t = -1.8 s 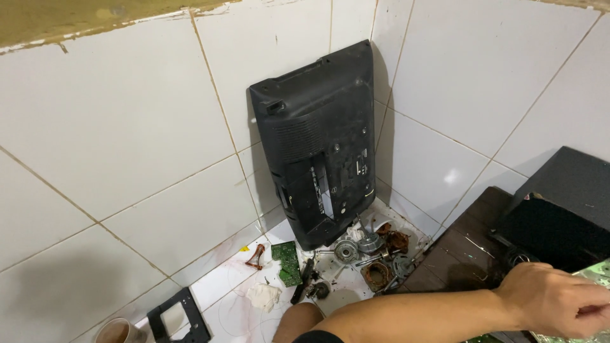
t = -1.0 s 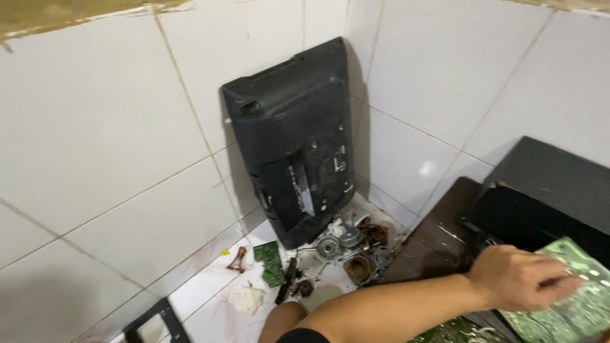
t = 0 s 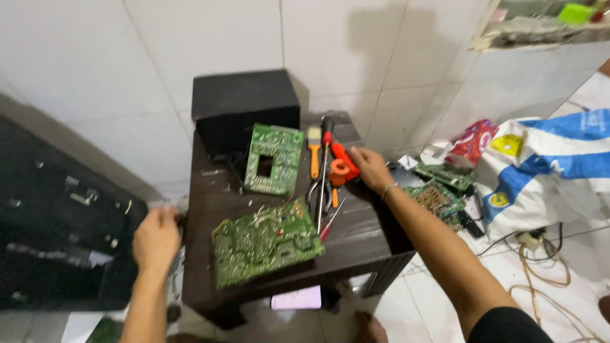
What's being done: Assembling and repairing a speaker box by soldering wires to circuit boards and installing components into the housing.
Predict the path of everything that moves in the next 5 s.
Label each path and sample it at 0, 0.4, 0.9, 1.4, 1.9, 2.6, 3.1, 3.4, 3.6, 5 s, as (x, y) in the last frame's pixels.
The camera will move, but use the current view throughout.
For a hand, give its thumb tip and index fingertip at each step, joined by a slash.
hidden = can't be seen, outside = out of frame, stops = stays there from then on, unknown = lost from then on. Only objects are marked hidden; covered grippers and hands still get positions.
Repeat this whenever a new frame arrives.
red utility knife: (344, 159) (344, 159) (344, 159) (344, 159) (344, 159) (344, 159) (344, 159) (344, 159) (339, 154) (319, 136)
left hand: (166, 209)/(175, 215) (174, 235)/(182, 240) (171, 235)/(180, 238) (153, 225)/(164, 226) (172, 193)/(182, 198) (199, 200)/(205, 202) (199, 199)/(205, 194) (203, 201)/(210, 196) (203, 199)/(210, 197) (206, 187)/(210, 188)
right hand: (350, 149)/(346, 154) (359, 141)/(360, 153) (346, 149)/(351, 153) (352, 144)/(352, 154) (357, 145)/(356, 156) (355, 146)/(350, 156) (356, 145)/(352, 154) (360, 144)/(355, 152) (345, 149)/(348, 150) (316, 141)/(315, 134)

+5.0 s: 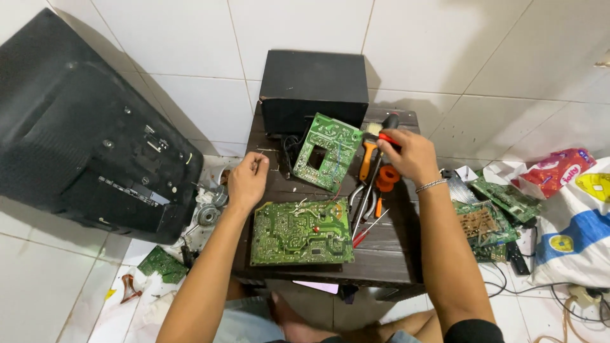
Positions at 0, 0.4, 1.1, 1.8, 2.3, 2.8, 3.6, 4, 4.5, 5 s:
red utility knife: (387, 139) (377, 143) (376, 147) (378, 148) (377, 149) (378, 146) (378, 150) (378, 150) (375, 151) (387, 136)
left hand: (264, 163)/(267, 164) (306, 155)/(290, 145) (305, 162)/(292, 161) (306, 162)/(292, 162) (306, 162)/(293, 162) (306, 162)/(293, 163) (306, 162)/(293, 162) (306, 161)/(293, 162) (305, 163)/(292, 163) (299, 162)/(290, 160)
right hand: (381, 143)/(383, 135) (370, 148)/(374, 140) (370, 153)/(376, 146) (372, 154)/(376, 146) (371, 154)/(375, 146) (371, 153)/(375, 145) (371, 154)/(375, 147) (370, 157)/(374, 149) (368, 158)/(373, 151) (379, 146)/(384, 135)

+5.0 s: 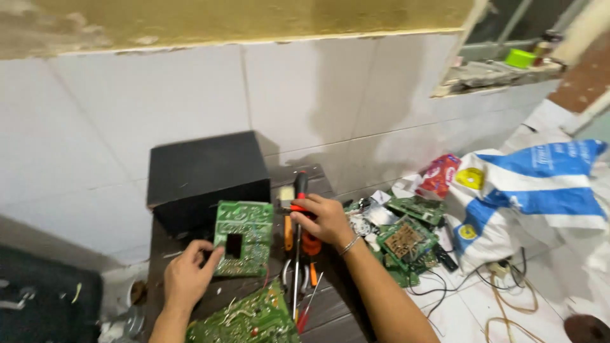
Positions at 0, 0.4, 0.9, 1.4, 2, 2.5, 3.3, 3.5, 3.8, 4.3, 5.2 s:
red utility knife: (298, 207) (332, 194) (323, 204) stops
left hand: (219, 253)/(208, 254) (189, 238)/(191, 239) (173, 237)/(179, 241) (169, 238)/(177, 243) (170, 235)/(177, 241) (173, 239)/(182, 243) (175, 239)/(180, 242) (176, 240)/(179, 238) (178, 243)/(183, 242) stops
right hand: (295, 216)/(297, 203) (327, 181)/(327, 185) (325, 183)/(318, 193) (321, 187)/(315, 197) stops

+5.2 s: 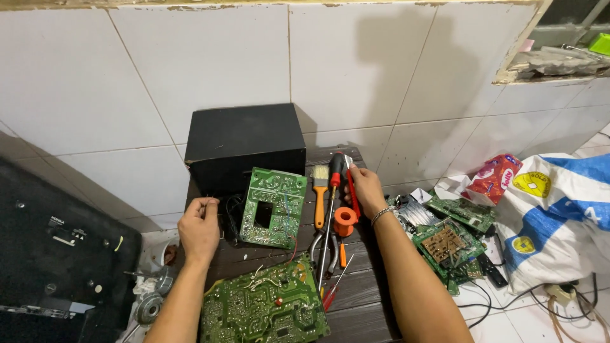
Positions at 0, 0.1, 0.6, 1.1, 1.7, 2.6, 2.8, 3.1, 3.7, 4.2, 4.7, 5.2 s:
small circuit board with rectangular cutout: (274, 209) (274, 209) (274, 209) (274, 209) (274, 209) (274, 209) (274, 209) (274, 209) (274, 209) (274, 209) (271, 208) (289, 191)
red utility knife: (353, 189) (353, 189) (352, 188) (363, 181) (360, 189) (355, 196) (355, 196) (354, 188) (364, 204) (362, 209) stops
right hand: (352, 166)/(348, 176) (352, 166)/(348, 176) (350, 166)/(351, 174) (359, 163)/(361, 162) (344, 186)/(350, 187) (340, 192)/(347, 196) (343, 191)/(345, 191) (347, 188)/(345, 185) (360, 173)/(365, 175) (357, 178)/(362, 180) (297, 194)/(307, 168) (317, 180)/(318, 171)

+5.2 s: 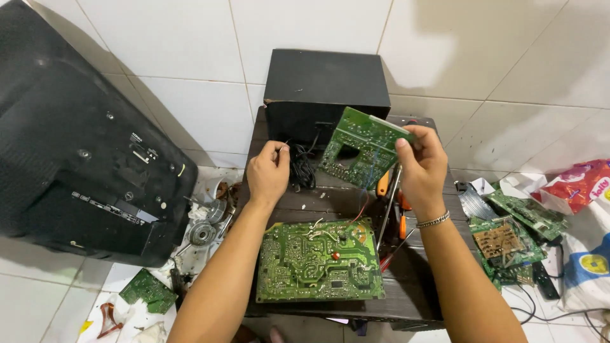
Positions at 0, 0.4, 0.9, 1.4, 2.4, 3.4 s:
small circuit board with rectangular cutout: (364, 149) (352, 149) (301, 236) (307, 247) (333, 254) (565, 132)
large green circuit board: (319, 260) (319, 260) (319, 260) (319, 260) (319, 260) (539, 126)
left hand: (282, 150)/(286, 153) (260, 143)/(252, 140) (259, 144)/(255, 143) (262, 145)/(258, 144) (263, 147)/(260, 146) (265, 150)/(262, 149)
right hand: (397, 142)/(400, 133) (391, 147)/(393, 141) (337, 214)/(337, 212) (330, 219)/(328, 208) (330, 228)/(327, 222) (575, 140)/(551, 141)

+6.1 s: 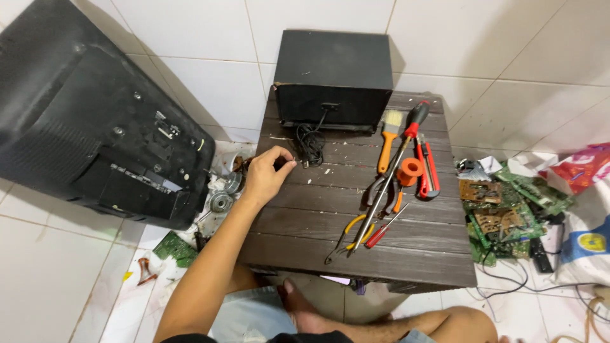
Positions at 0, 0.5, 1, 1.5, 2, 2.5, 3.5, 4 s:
red utility knife: (428, 168) (421, 165) (443, 147) (410, 145) (397, 150) (394, 153) (402, 154) (395, 154)
short thin wire: (296, 160) (360, 136) (369, 146) (376, 146) (375, 147) stops
left hand: (293, 165)/(290, 161) (351, 146)/(355, 136) (364, 150)/(364, 142) (371, 152)/(370, 144) (370, 148)/(370, 142) stops

